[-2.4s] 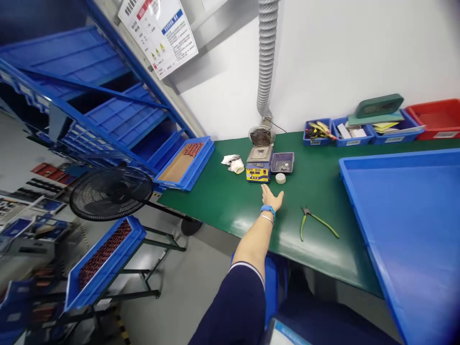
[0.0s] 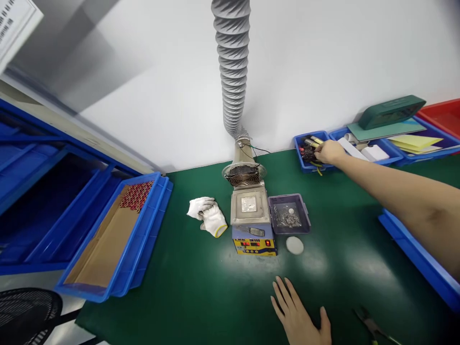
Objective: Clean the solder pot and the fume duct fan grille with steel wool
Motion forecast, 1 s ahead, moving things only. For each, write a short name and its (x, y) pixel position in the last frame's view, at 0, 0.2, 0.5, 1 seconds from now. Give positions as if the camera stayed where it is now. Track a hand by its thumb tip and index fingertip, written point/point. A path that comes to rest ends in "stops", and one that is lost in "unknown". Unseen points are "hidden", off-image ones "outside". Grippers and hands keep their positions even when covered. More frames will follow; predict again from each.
left hand: (323, 303)/(285, 279) (327, 303)/(286, 278) (325, 307)/(286, 280) (323, 316)/(288, 279)
right hand: (315, 152)/(316, 153) (315, 149)/(319, 152) (307, 153)/(319, 152) (321, 138)/(331, 147)

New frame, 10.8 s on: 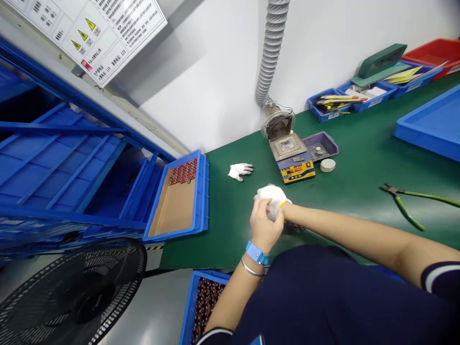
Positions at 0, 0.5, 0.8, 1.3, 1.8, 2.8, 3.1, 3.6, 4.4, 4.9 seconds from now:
steel wool pad: hidden hidden hidden (303, 224) (307, 216) hidden hidden (303, 210) (303, 210) (306, 221)
left hand: (277, 212)/(275, 209) (275, 217)/(275, 214) (295, 222)/(294, 218) (262, 144)/(260, 141) (240, 167)/(235, 167) (267, 230)/(265, 224) (262, 218)/(263, 220) (255, 203)/(259, 204) (231, 167)/(234, 153) (257, 137)/(253, 134)

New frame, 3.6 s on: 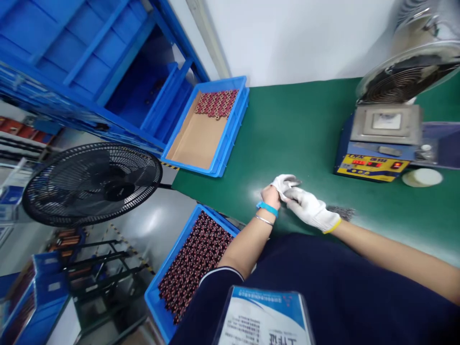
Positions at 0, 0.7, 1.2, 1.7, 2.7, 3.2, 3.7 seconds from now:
steel wool pad: (342, 212) (342, 212) (331, 218) (335, 220) (331, 219) (398, 193) outside
fume duct with metal fan hood: (406, 69) (406, 69) (406, 69) (397, 74) (350, 71) (340, 74) (333, 86)
left hand: (286, 176)/(290, 179) (299, 119)/(313, 97) (347, 86)/(341, 78) (358, 80)/(353, 81) (319, 70)/(320, 73) (313, 71)/(312, 75) (307, 89)/(311, 86)
right hand: (286, 198)/(285, 200) (292, 203)/(291, 209) (332, 227)/(328, 210) stops

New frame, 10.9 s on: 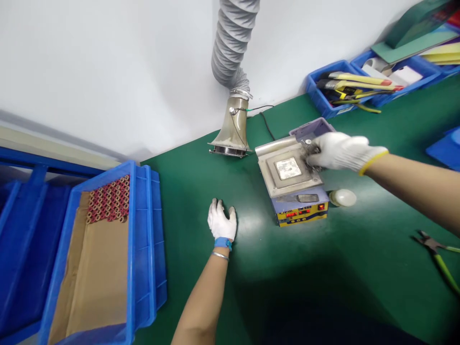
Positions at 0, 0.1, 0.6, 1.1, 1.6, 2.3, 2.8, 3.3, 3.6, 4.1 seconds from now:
steel wool pad: (310, 153) (307, 145) (311, 155) (310, 150) (306, 144) (316, 166) (304, 141) (295, 132) (292, 140) hidden
right hand: (305, 159)/(313, 157) (304, 155)/(311, 152) (305, 157)/(310, 155) (303, 158)/(306, 155) (304, 158)/(308, 154) (307, 166)/(309, 162) (300, 155)/(302, 149) (294, 140)/(294, 135) (293, 143)/(287, 137) unknown

